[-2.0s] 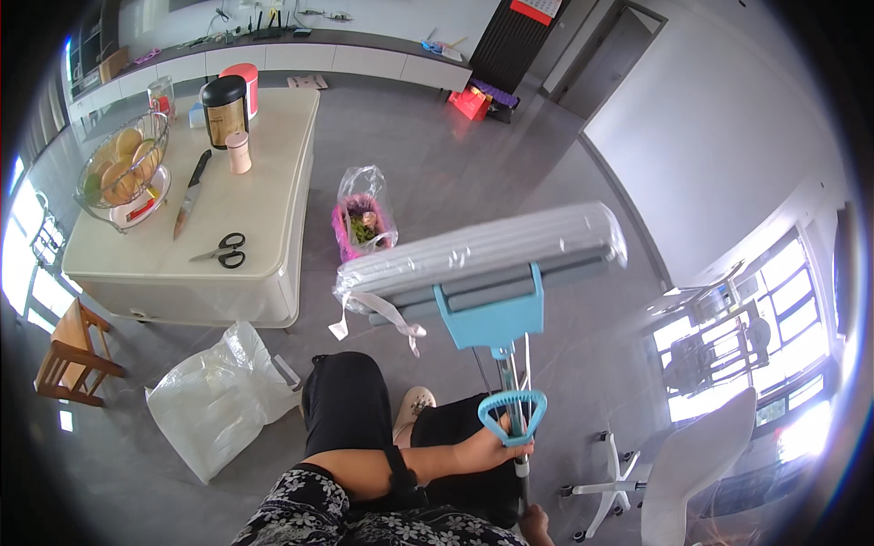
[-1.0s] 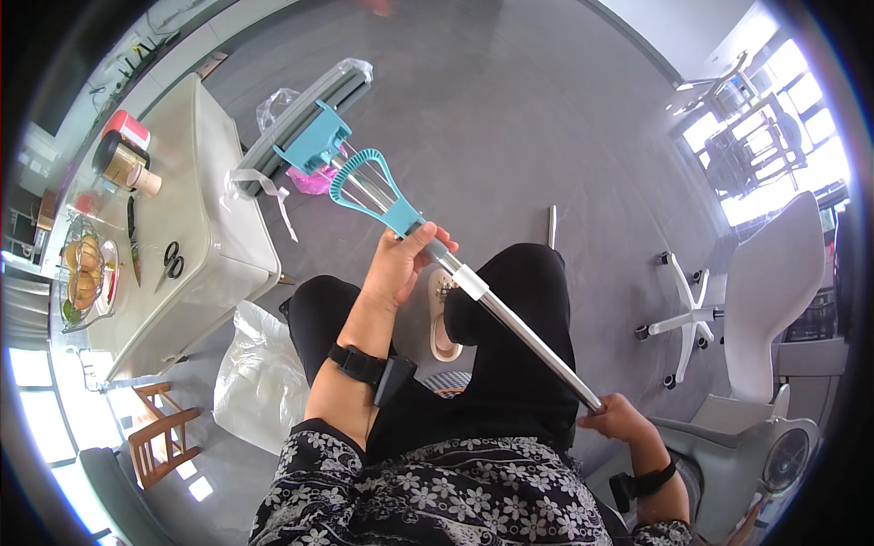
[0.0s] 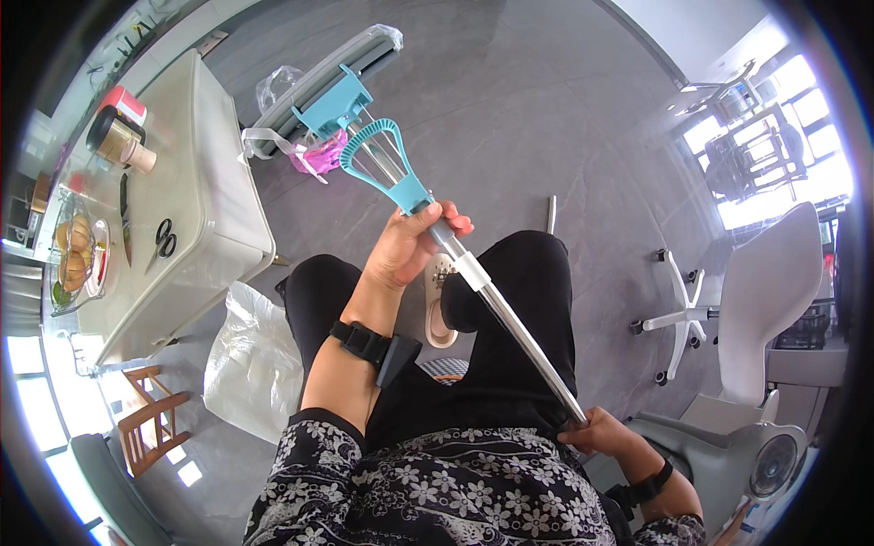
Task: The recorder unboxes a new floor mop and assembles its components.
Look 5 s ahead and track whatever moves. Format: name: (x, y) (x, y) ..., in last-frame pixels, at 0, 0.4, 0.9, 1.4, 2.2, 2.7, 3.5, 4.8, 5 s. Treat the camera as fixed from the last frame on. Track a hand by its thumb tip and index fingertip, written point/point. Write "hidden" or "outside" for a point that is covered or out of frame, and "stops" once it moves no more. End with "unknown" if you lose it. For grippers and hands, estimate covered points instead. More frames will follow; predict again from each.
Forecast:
sponge mop with blue lever and steel shaft: (399, 183) (405, 192) (408, 183) (416, 189) (478, 202) (465, 202) (483, 214) stops
white packaging strip: (283, 142) (278, 168) (258, 136) (259, 144) (332, 121) (297, 131) (247, 199) (255, 274) (261, 265)
left hand: (439, 202)/(440, 201) (452, 208)/(449, 201) (454, 210)/(451, 208) (462, 212)/(459, 212) (372, 175)/(327, 158) (255, 111)/(255, 106) (145, 168)/(164, 167) (204, 190)/(217, 184) (193, 183)/(207, 188)
right hand: (561, 433)/(576, 437) (576, 376)/(595, 376) (554, 401)/(566, 409) (560, 393)/(574, 394) (575, 374)/(587, 378) (571, 362)/(587, 367) (575, 352)/(585, 353) stops

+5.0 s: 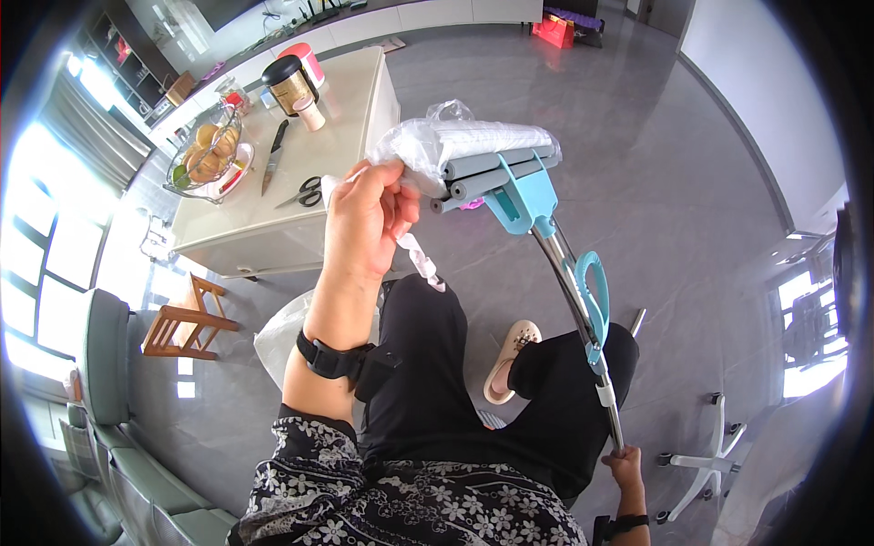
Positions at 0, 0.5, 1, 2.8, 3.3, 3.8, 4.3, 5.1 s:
sponge mop with blue lever and steel shaft: (574, 299) (572, 295) (566, 296) (569, 302) (552, 314) (549, 315) (545, 313) (545, 320)
white packaging strip: (414, 250) (413, 253) (471, 329) (512, 310) (507, 318) (506, 321) (493, 310) (468, 313)
left hand: (390, 162)/(397, 172) (398, 156)/(401, 170) (503, 268)/(498, 264) (547, 279)/(553, 263) (529, 311)/(551, 276) (530, 305)/(555, 269) (519, 276)/(520, 288) (560, 294)/(531, 280)
right hand: (603, 457)/(612, 459) (600, 459)/(609, 461) (602, 460)/(611, 463) (613, 453)/(622, 459) (612, 449)/(620, 455) (611, 450)/(618, 455) (611, 461)/(620, 465) (618, 466)/(623, 473)

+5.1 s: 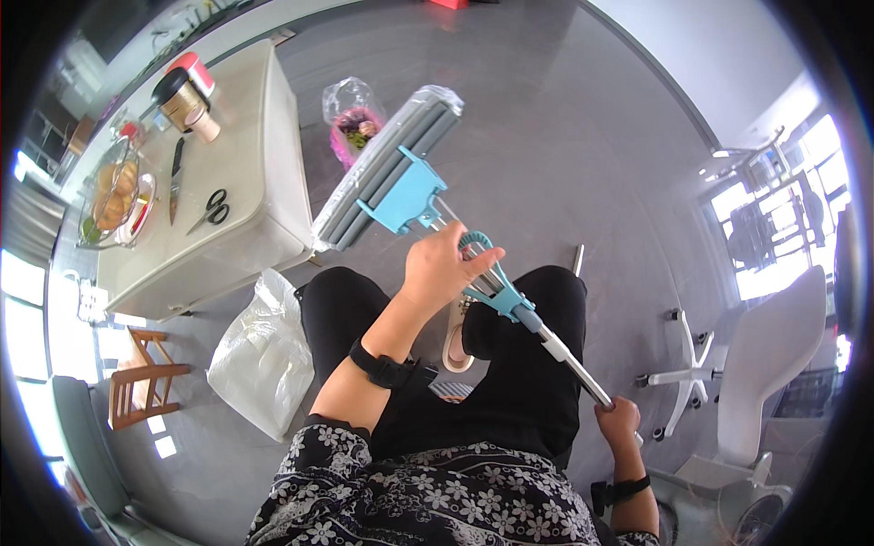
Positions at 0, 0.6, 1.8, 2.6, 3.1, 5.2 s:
sponge mop with blue lever and steel shaft: (486, 280) (483, 244) (514, 256) (525, 249) (533, 251) (526, 237)
left hand: (496, 251)/(462, 244) (530, 270)/(500, 259) (563, 347)/(563, 321) (574, 360)/(582, 331) (584, 381)/(594, 349) (515, 211)/(504, 197)
right hand: (600, 402)/(607, 407) (584, 411)/(589, 413) (581, 404)/(584, 407) (577, 396)/(582, 400) (567, 382)/(575, 383) (587, 384)/(593, 388)

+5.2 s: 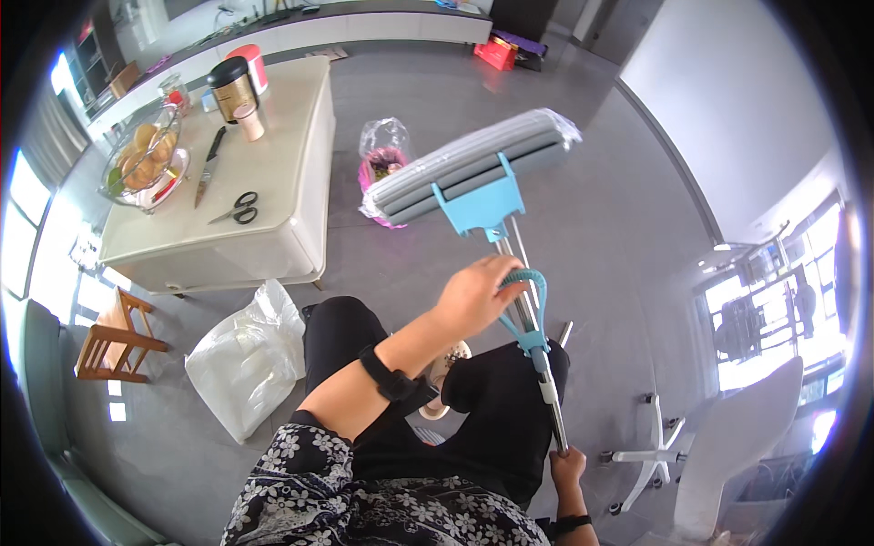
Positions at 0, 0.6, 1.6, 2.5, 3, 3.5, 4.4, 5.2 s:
sponge mop with blue lever and steel shaft: (524, 307) (487, 324) (541, 240) (411, 271) (433, 267) (510, 243) (458, 337) (468, 347)
steel extension pole with blue grip: (565, 334) (565, 334) (565, 334) (527, 384) (540, 358) (621, 323) (722, 392) (726, 442)
left hand: (523, 284)/(516, 269) (464, 289)/(463, 297) (459, 279)/(460, 266) (390, 248)/(392, 240) (437, 241)/(433, 230) (516, 263)/(510, 252) (545, 346)/(546, 330) (552, 378)/(558, 360)
right hand: (554, 450)/(560, 454) (606, 449)/(617, 453) (518, 313)/(520, 306) (506, 422)/(511, 426) (555, 396)/(557, 390) (729, 406)/(724, 394) unknown

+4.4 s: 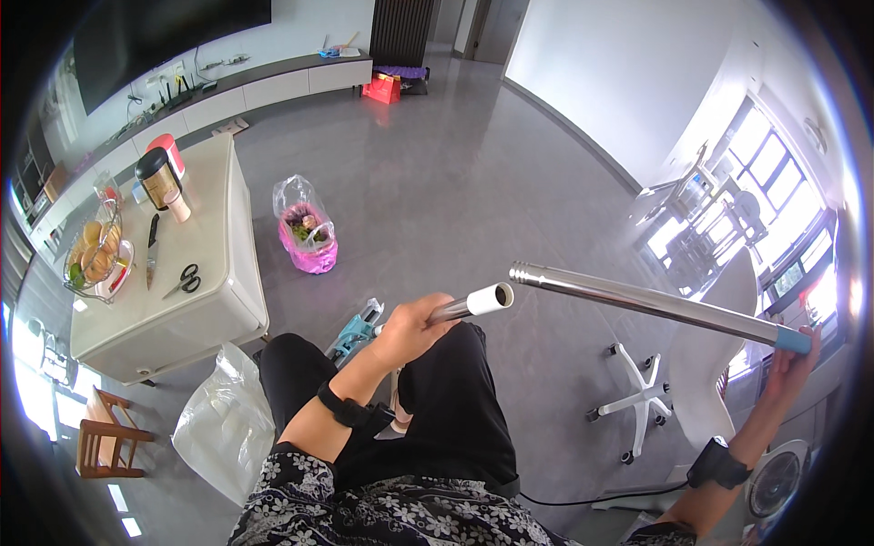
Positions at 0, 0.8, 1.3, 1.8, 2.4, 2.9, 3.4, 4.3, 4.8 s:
sponge mop with blue lever and steel shaft: (378, 332) (391, 340) (398, 348) (397, 333) (356, 309) stops
steel extension pole with blue grip: (662, 306) (690, 347) hidden hidden (604, 397) (564, 430) (553, 435) (546, 442) (543, 444)
left hand: (454, 318)/(450, 304) (474, 345)/(473, 328) (415, 353)/(415, 346) (455, 329)/(461, 334) (408, 315)/(416, 325) (406, 331)/(409, 343) (402, 332)/(405, 344) stops

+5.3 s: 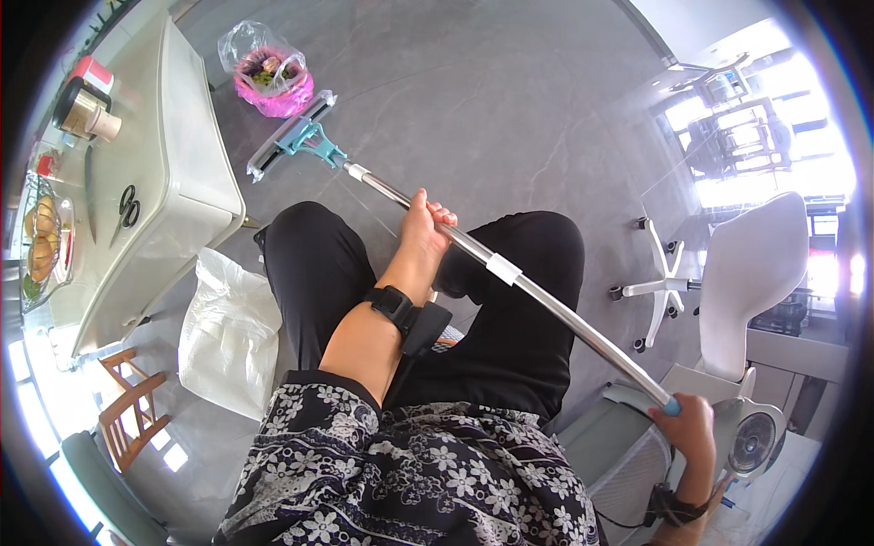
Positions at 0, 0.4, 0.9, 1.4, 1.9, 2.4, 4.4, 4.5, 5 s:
sponge mop with blue lever and steel shaft: (354, 169) (351, 162) (351, 157) (414, 164) (435, 100) (417, 96) (411, 91) stops
steel extension pole with blue grip: (601, 344) (621, 334) (635, 326) (672, 351) (566, 319) (541, 314) (526, 308) stops
left hand: (418, 184)/(426, 201) (416, 172)/(425, 191) (410, 162)/(421, 182) (502, 183)/(503, 203) (496, 162)/(503, 176) (471, 161)/(477, 175) (465, 154)/(467, 169) stops
right hand: (662, 408)/(679, 410) (701, 392)/(716, 400) (723, 390)/(737, 401) (740, 416)/(746, 427) (602, 421)/(619, 421) (570, 412)/(579, 417) (571, 402)/(564, 421) (563, 402)/(567, 406) (553, 409)/(561, 413)

